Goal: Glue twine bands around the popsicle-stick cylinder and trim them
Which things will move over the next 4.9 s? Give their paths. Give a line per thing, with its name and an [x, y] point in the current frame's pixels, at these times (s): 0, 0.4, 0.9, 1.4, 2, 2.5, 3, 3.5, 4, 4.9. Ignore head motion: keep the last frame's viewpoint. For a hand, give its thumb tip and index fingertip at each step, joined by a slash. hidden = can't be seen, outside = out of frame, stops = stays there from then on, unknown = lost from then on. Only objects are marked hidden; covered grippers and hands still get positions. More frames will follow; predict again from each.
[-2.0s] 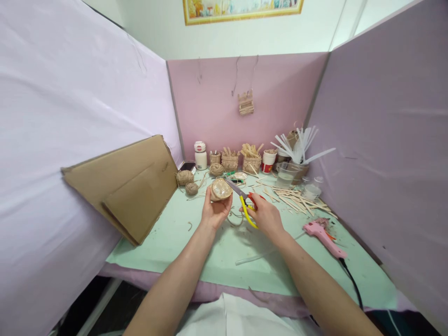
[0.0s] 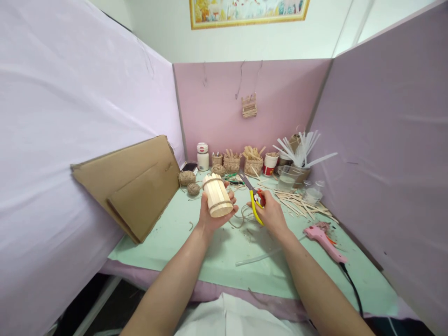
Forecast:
scissors with yellow and red handles: [253, 192] [254, 191] [244, 203] [244, 202] [244, 201] [243, 200] [243, 201] [244, 201] [245, 201] [258, 191]
left hand: [205, 189]/[227, 183] [211, 187]/[231, 184] [209, 184]/[225, 184] [211, 185]/[226, 189] [210, 185]/[225, 189] [211, 185]/[225, 189] [211, 185]/[224, 190] [212, 186]/[225, 191] [214, 186]/[227, 194] [207, 184]/[226, 184]
right hand: [250, 200]/[256, 195] [251, 200]/[257, 194] [244, 210]/[249, 199] [246, 207]/[248, 199] [245, 208]/[249, 199] [245, 207]/[248, 199] [247, 206]/[248, 200] [248, 206]/[250, 203] [248, 207]/[251, 203] [260, 198]/[262, 197]

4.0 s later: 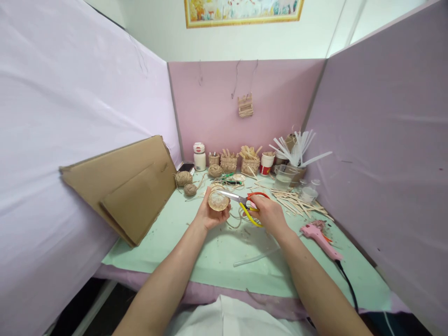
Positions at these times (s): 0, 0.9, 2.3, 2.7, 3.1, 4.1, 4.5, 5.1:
popsicle-stick cylinder with twine bands: [218, 199] [214, 194] [218, 210] [216, 211] [217, 212] [212, 192] [214, 193] [216, 195]
scissors with yellow and red handles: [242, 202] [255, 191] [256, 192] [255, 193] [254, 192] [248, 197] [240, 203] [241, 200]
left hand: [211, 187]/[224, 194] [203, 185]/[223, 185] [220, 229]/[215, 196] [219, 222]/[215, 191] [217, 223]/[217, 198] [207, 182]/[219, 187] [207, 186]/[219, 186] [206, 186]/[219, 186]
right hand: [245, 207]/[249, 203] [257, 198]/[260, 197] [257, 198]/[261, 200] [254, 199]/[259, 201] [252, 200]/[259, 200] [244, 206]/[250, 196] [240, 211]/[243, 200] [240, 209]/[244, 199]

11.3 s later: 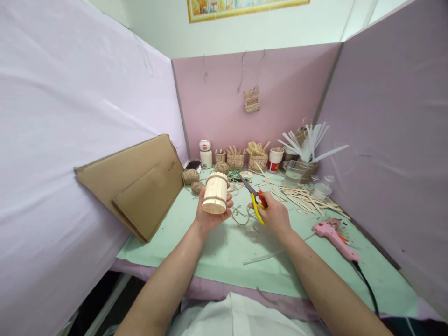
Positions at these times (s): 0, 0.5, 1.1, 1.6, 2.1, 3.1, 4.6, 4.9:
popsicle-stick cylinder with twine bands: [216, 193] [219, 194] [222, 196] [222, 196] [223, 198] [220, 207] [213, 202] [219, 185]
scissors with yellow and red handles: [253, 194] [248, 202] [247, 202] [247, 201] [247, 202] [257, 193] hidden [268, 183]
left hand: [205, 184]/[228, 186] [210, 185]/[223, 187] [213, 185]/[226, 189] [213, 185]/[227, 190] [213, 185]/[228, 191] [222, 220]/[214, 190] [216, 206]/[220, 197] [223, 191]/[224, 180]
right hand: [254, 201]/[257, 200] [246, 209]/[252, 201] [246, 208]/[251, 200] [247, 207]/[251, 200] [249, 206]/[253, 205] [255, 199]/[262, 200] unknown

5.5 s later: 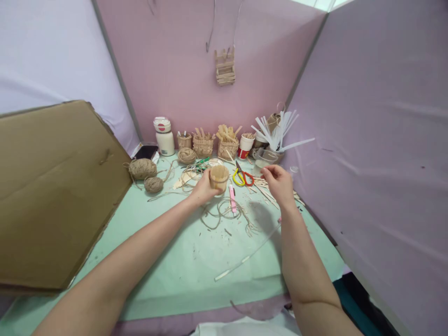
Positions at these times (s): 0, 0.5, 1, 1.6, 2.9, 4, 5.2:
scissors with yellow and red handles: [241, 175] [241, 175] [241, 175] [241, 175] [240, 174] [254, 177] [228, 184]
left hand: [223, 191]/[215, 169] [196, 159]/[196, 163] [180, 154]/[179, 165] [165, 182]/[171, 175] [176, 176]/[174, 187] unknown
right hand: [264, 168]/[262, 170] [263, 171]/[263, 173] [260, 173]/[258, 174] [253, 179]/[251, 181] [243, 175]/[246, 175] [250, 182]/[256, 173] [217, 200]/[228, 196]

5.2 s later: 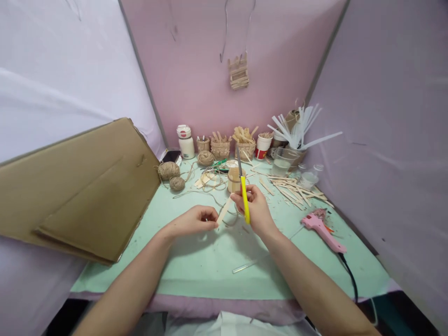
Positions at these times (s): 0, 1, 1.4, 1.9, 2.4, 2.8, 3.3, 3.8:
scissors with yellow and red handles: [243, 182] [225, 211] [219, 212] [217, 216] [214, 221] [215, 227] [217, 229] [233, 196]
flat wooden popsicle stick: [225, 210] [202, 211] [202, 213] [200, 219] [200, 229] [202, 235] [203, 238] [192, 211]
left hand: [219, 226]/[217, 226] [205, 197]/[205, 198] [204, 197]/[204, 200] [204, 201]/[204, 205] [205, 208]/[203, 213] [207, 216]/[205, 221] [208, 220]/[206, 224] [199, 204]/[199, 200]
right hand: [232, 196]/[243, 194] [219, 222]/[228, 225] [215, 222]/[225, 228] unknown

